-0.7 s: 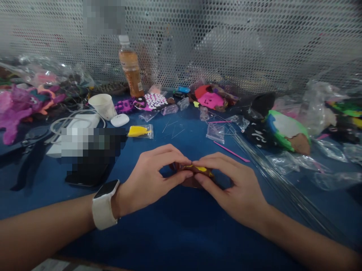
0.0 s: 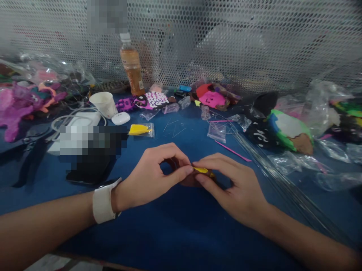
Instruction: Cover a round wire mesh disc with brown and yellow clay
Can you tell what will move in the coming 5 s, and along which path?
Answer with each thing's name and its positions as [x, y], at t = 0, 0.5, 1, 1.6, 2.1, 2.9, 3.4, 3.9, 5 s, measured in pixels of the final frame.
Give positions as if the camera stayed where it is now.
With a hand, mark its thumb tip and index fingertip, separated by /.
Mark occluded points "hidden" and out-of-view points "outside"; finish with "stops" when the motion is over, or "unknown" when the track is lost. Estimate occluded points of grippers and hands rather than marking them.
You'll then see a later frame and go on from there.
brown and yellow clay disc: [193, 174] [195, 176] [195, 176] [194, 175] [194, 175] [195, 168] [192, 166] [192, 170] [190, 172]
left hand: [193, 168]/[191, 170] [191, 173]/[197, 172] [191, 174]/[197, 172] [188, 171]/[192, 172] [193, 179]/[194, 172] [194, 170]/[193, 169] [193, 170]/[192, 171] [192, 169]/[191, 169] [191, 165]/[191, 154]
right hand: [200, 174]/[194, 169] [199, 173]/[195, 168] [200, 173]/[195, 169] [200, 171]/[195, 166] [198, 173]/[197, 172] [200, 169]/[196, 166] [200, 170]/[200, 173] [201, 170]/[198, 167] [205, 168]/[199, 163]

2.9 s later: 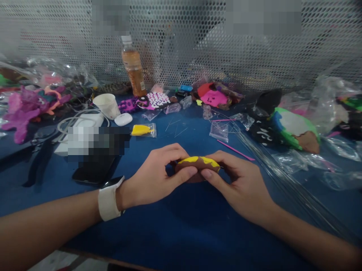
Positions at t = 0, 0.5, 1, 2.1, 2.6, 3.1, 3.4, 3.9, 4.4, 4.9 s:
brown and yellow clay disc: [197, 167] [194, 165] [194, 169] [192, 171] [192, 192] [193, 196] [190, 188] [184, 172] [182, 170] [181, 169]
left hand: [196, 169]/[195, 168] [195, 169]/[194, 170] [194, 168]/[193, 168] [193, 164]/[193, 153] [208, 222]/[214, 171] [201, 209]/[214, 178] [201, 214]/[216, 182] [193, 162]/[207, 162] [201, 192]/[207, 158] [183, 161]/[189, 151]
right hand: [202, 168]/[198, 165] [202, 169]/[202, 172] [203, 169]/[200, 166] [207, 167]/[201, 162] [236, 154]/[230, 140] [217, 154]/[213, 138] [216, 159]/[214, 141] [211, 159]/[205, 149] [216, 160]/[211, 147] [206, 163]/[201, 158]

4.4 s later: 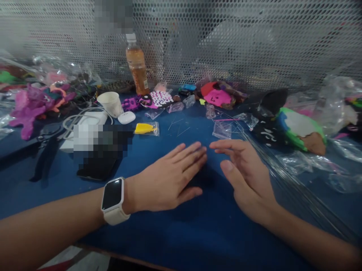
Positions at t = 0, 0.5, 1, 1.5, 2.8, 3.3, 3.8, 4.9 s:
brown and yellow clay disc: [185, 169] [184, 168] [182, 168] [182, 169] [194, 171] [195, 179] [194, 179] [186, 173]
left hand: [204, 191]/[210, 157] [186, 160]/[192, 151] [183, 157]/[179, 159] [183, 157]/[179, 160] [196, 187]/[197, 159] [198, 196]/[197, 171] [200, 195]/[198, 172] [173, 149]/[180, 140]
right hand: [220, 159]/[215, 146] [210, 163]/[205, 157] [199, 169]/[193, 169] [200, 168]/[192, 165] [210, 180]/[198, 155] [204, 195]/[199, 170] [200, 187]/[198, 169] [194, 253]/[172, 181]

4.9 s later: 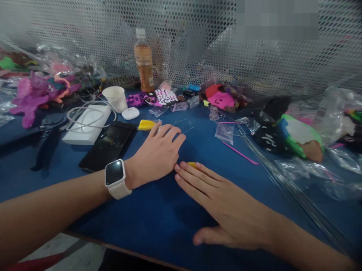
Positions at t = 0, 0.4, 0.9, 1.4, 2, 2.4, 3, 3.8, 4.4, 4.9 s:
brown and yellow clay disc: [192, 172] [196, 172] [194, 176] [195, 176] [200, 180] stops
small plastic bag of yellow clay: [149, 125] [149, 125] [149, 125] [149, 125] [162, 127] [198, 152] [204, 159] [206, 164] [206, 162] [204, 168]
left hand: [177, 147]/[184, 139] [177, 148]/[185, 141] [177, 150]/[184, 142] [177, 149]/[184, 142] [162, 131]/[158, 127] [197, 159]/[208, 134] [201, 166]/[213, 144] [202, 170]/[213, 154] [200, 166]/[210, 154] [202, 182]/[209, 166]
right hand: [195, 250]/[176, 179] [192, 244]/[173, 181] [196, 245]/[179, 176] [194, 242]/[178, 175] [192, 223]/[178, 176] [217, 157]/[211, 147] [218, 164]/[217, 154] [217, 161]/[223, 157] [216, 164]/[211, 166] [215, 168]/[216, 174]

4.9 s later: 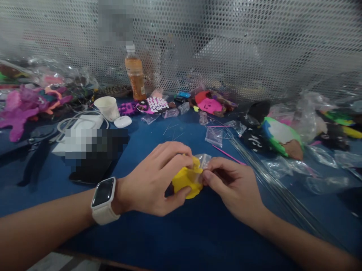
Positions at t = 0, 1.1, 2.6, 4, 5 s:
small plastic bag of yellow clay: [191, 172] [194, 169] [184, 164] [190, 169] [184, 155]
left hand: [189, 186]/[194, 169] [189, 180]/[184, 187] [186, 177]/[178, 184] [195, 178]/[191, 160] [186, 160]/[182, 153]
right hand: [201, 172]/[203, 177] [203, 181]/[203, 185] [200, 178]/[187, 168] [201, 175]/[194, 167] [210, 156]/[206, 155]

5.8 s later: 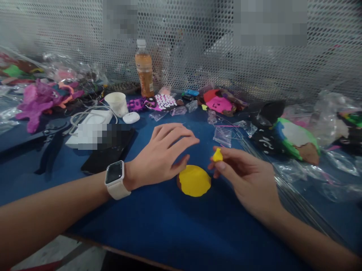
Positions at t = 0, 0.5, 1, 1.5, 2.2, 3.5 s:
brown and yellow clay disc: [194, 181] [194, 181] [194, 181] [196, 181] [194, 159] [195, 177]
small plastic bag of yellow clay: [183, 137] [175, 131] stops
small piece of yellow clay: [217, 156] [212, 183] hidden hidden [233, 161] [220, 179]
left hand: [187, 154]/[198, 143] [201, 179]/[209, 178] [207, 193]/[215, 195] [198, 203]/[203, 169] [198, 159]/[197, 156] [196, 176]/[204, 165]
right hand: [213, 161]/[212, 148] [210, 184]/[208, 177] [208, 205]/[205, 198] [229, 158]/[222, 161] [226, 161]/[220, 155] [211, 182]/[207, 171]

